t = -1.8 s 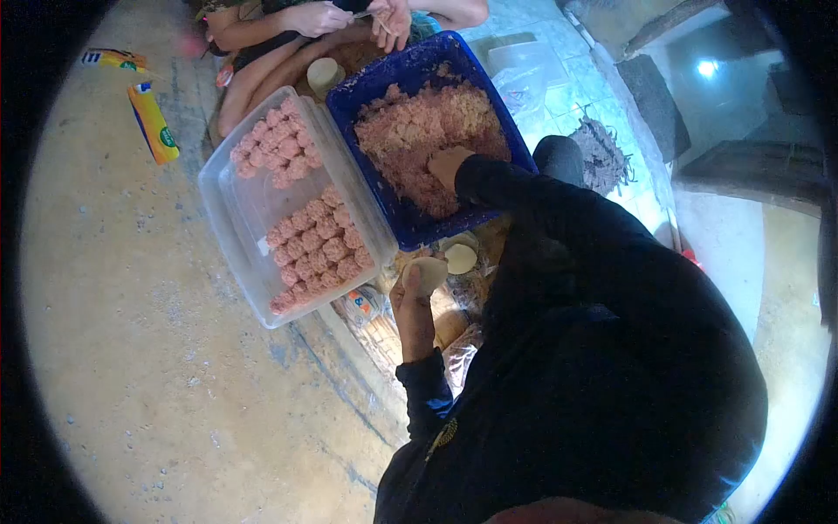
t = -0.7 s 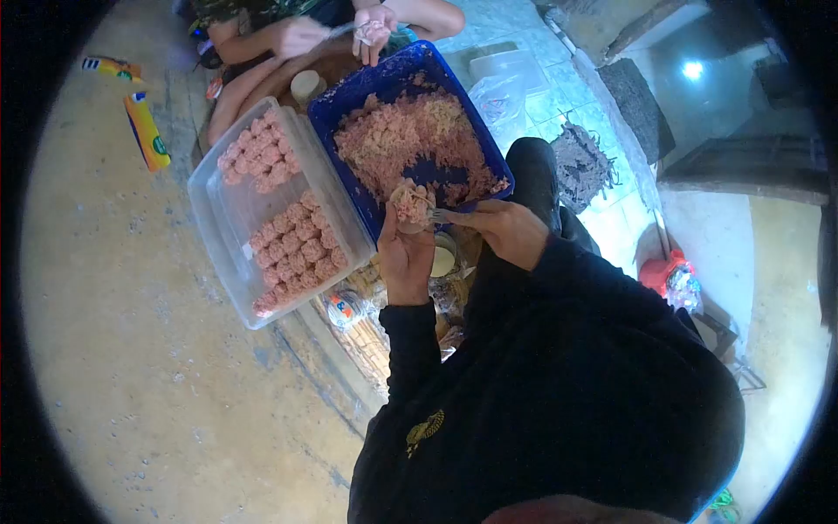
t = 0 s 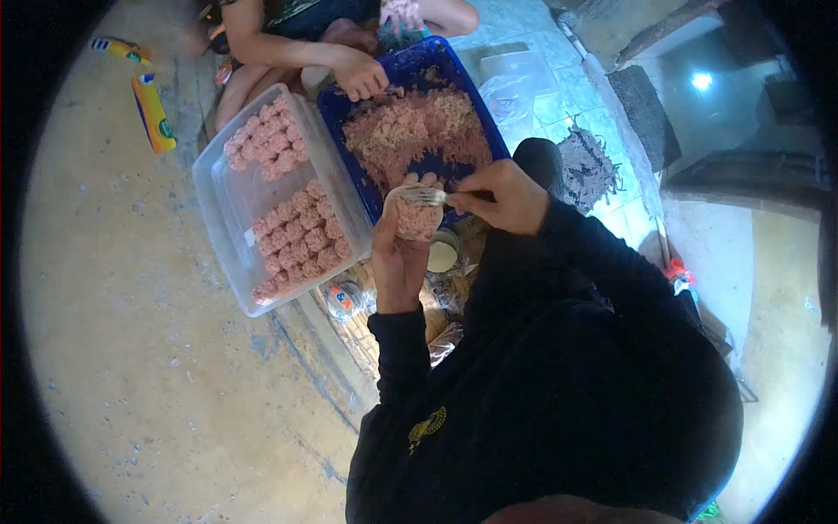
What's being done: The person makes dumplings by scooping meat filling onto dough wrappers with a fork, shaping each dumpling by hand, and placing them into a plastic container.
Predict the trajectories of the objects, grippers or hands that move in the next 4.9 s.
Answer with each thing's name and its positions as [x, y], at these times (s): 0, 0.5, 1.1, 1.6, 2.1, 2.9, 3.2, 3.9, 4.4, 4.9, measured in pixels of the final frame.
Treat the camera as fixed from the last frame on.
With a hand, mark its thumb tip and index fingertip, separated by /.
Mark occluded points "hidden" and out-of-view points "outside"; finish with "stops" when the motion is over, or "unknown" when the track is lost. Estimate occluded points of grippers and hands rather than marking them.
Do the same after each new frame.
metal fork: [443, 198] [450, 207] [466, 219] [473, 196] [458, 205] [441, 214] [449, 220] [458, 188] [546, 186] [470, 210]
dumpling wrapper with meat filling: [414, 212] [401, 212] [412, 228] [394, 233] [408, 220] [393, 212] [396, 223] [422, 208] [416, 201] [434, 212]
left hand: [390, 205]/[410, 180] [378, 208]/[391, 186] [447, 230]/[431, 210] [443, 235]/[423, 214] [455, 238]/[451, 183] [454, 214]/[411, 190] [452, 238]/[429, 173] [441, 202]/[420, 192] [445, 202]/[437, 186] [464, 215]/[446, 201]
right hand: [457, 203]/[462, 202] [458, 210]/[465, 210] [477, 223]/[485, 219] [491, 204]/[491, 205] [475, 209]/[478, 209] [459, 229]/[466, 226] [468, 225]/[476, 222] [472, 200]/[474, 213] [559, 204]/[547, 184] [487, 219]/[491, 207]

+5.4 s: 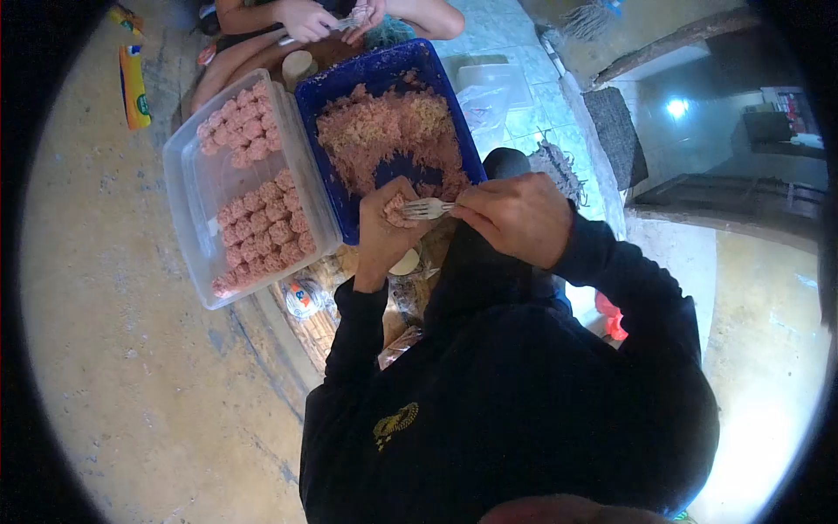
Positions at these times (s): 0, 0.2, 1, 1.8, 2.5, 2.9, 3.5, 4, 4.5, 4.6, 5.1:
metal fork: [443, 207] [435, 211] [449, 216] [484, 182] [490, 186] [442, 217] [430, 246] [397, 250] [403, 235] [397, 229] hidden
dumpling wrapper with meat filling: [399, 210] [399, 211] [411, 225] [404, 203] [407, 210] [402, 209] [241, 234] [218, 264] stops
left hand: [436, 212]/[418, 207] [441, 217]/[421, 211] [454, 233]/[441, 229] [442, 218]/[415, 185] [458, 217]/[435, 190] [455, 209]/[434, 202] [253, 255]/[241, 220] [223, 276]/[225, 256] [255, 273]/[248, 250] [323, 266]/[342, 260] [377, 264]/[385, 252]
right hand: [464, 213]/[471, 203] [463, 219]/[466, 208] [470, 221]/[484, 216] [501, 197]/[512, 200] [513, 212]/[524, 213] [476, 228]/[491, 230] [441, 251]/[440, 249] [408, 255]/[406, 252] [408, 247]/[408, 239] [408, 251]/[409, 241] [391, 198]/[393, 197]

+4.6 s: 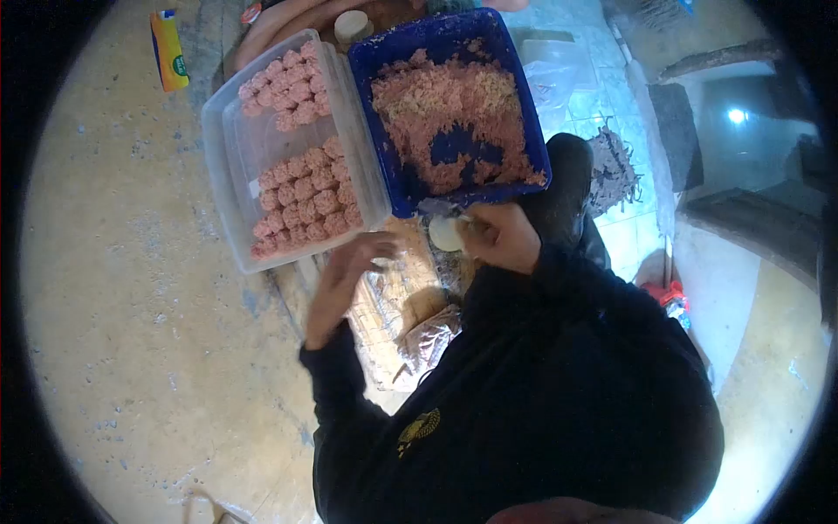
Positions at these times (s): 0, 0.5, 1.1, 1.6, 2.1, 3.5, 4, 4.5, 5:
metal fork: [452, 212] hidden hidden [456, 166] [483, 176] [492, 187] [463, 188] [466, 186] [444, 182]
dumpling wrapper with meat filling: hidden [446, 228] [413, 249] [413, 234] [453, 178] [442, 174] [426, 183] [428, 187] [424, 178]
left hand: [370, 248]/[390, 240] [426, 244]/[436, 232] [398, 249]/[400, 234] [399, 235]/[405, 223] [439, 167]/[449, 151] [413, 169]/[434, 154] [410, 183]/[424, 157] [408, 182]/[426, 160] [395, 179]/[417, 150]
right hand: [462, 237]/[464, 227] [446, 172]/[449, 170] [433, 190]/[442, 182] [464, 174]/[453, 178] [507, 201]/[486, 167] [505, 193]/[509, 195] [476, 190]/[486, 191] [480, 192]/[488, 193] [461, 196]/[470, 192]

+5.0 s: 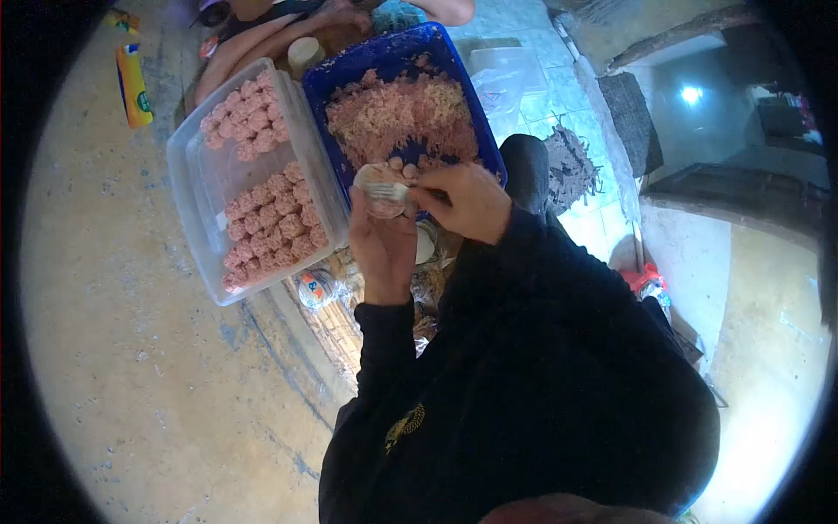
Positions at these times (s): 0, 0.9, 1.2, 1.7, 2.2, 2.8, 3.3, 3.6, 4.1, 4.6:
metal fork: [401, 191] [428, 189] [427, 197] [444, 178] [427, 190] [425, 197] [440, 194] [424, 204] [419, 209] [428, 213]
dumpling wrapper with meat filling: [381, 190] [395, 211] [389, 203] [355, 191] [372, 197] [374, 200] [388, 208] [396, 211] [404, 218] [394, 208]
left hand: [353, 193]/[372, 164] [451, 213]/[440, 169] [450, 204]/[417, 184] [405, 195]/[390, 163] [420, 215]/[422, 173] [422, 210]/[415, 187] [427, 207]/[414, 189] [430, 214]/[411, 201] [446, 223]/[425, 210] [434, 212]/[416, 207]
right hand: [418, 202]/[427, 198] [445, 188]/[442, 196] [446, 206]/[452, 211] [470, 191]/[477, 193] [444, 200]/[458, 201] [453, 201]/[459, 200] [458, 194]/[476, 192] [436, 204]/[457, 203] [440, 211]/[462, 206] [449, 216]/[471, 211]

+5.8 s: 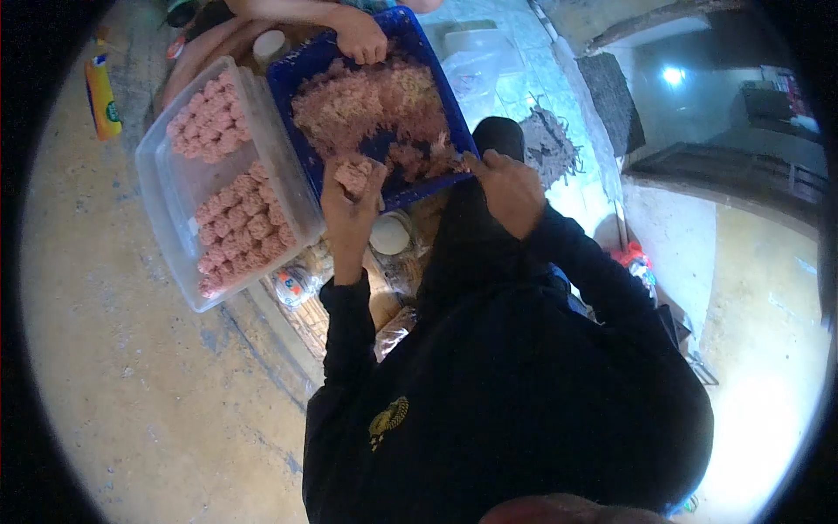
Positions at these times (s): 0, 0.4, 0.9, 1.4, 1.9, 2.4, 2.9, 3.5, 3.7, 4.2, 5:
metal fork: [461, 159] [447, 199] [411, 207] [432, 210] [437, 187] [438, 191] [516, 133] [455, 192] [449, 195] [377, 164] [357, 174]
dumpling wrapper with meat filling: [354, 174] [376, 187] [374, 211] [384, 216] [391, 202] [384, 193] [227, 224] [196, 269] stops
left hand: [389, 172]/[366, 153] [421, 189]/[405, 182] [416, 211]/[395, 201] [420, 220]/[408, 211] [438, 226]/[420, 185] [439, 196]/[420, 170] [246, 249]/[224, 207] [194, 265]/[198, 253] [192, 271]/[193, 256] [202, 281]/[201, 261] [397, 250]/[397, 237]
right hand: [483, 180]/[473, 164] [483, 207]/[476, 191] [448, 212]/[453, 199] [465, 219]/[473, 208] [471, 195]/[476, 186] [472, 201]/[474, 195] [513, 151]/[505, 163] [479, 200]/[480, 202] [475, 204]/[476, 204] [398, 162]/[396, 158] [379, 171]/[379, 164]

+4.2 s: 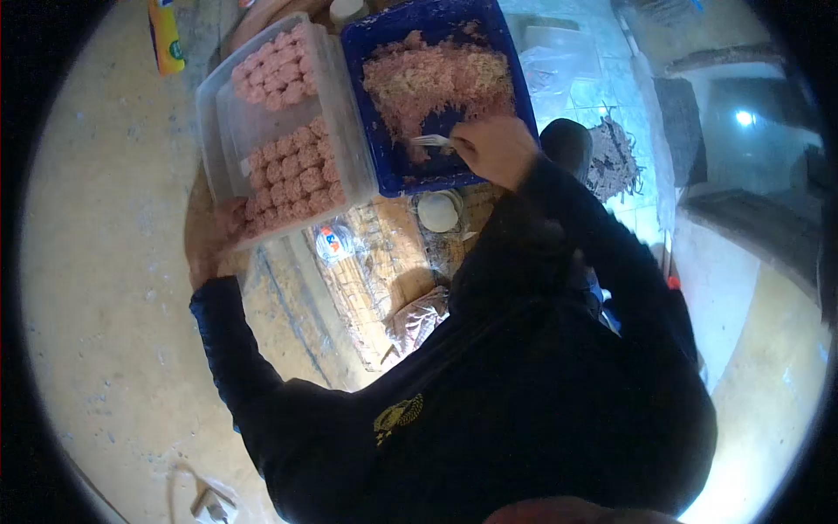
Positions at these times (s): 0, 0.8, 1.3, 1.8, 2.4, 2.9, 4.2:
metal fork: [440, 141] [419, 147] [408, 150] [457, 172] [433, 166] [444, 150] [446, 172]
dumpling wrapper with meat filling: hidden hidden [427, 221] [419, 166] [402, 163] [405, 176] [399, 187]
left hand: [244, 221]/[247, 203] [444, 229]/[447, 216] [397, 213]/[415, 209] [377, 167]/[404, 149] [387, 163]/[405, 146] [391, 167]/[409, 156] [479, 205]/[443, 143]
right hand: [461, 144]/[460, 139] [441, 148]/[442, 142] [413, 154]/[417, 147] [462, 177]/[464, 181] [450, 166]/[454, 164] [457, 164]/[467, 159] [467, 186]/[474, 185]

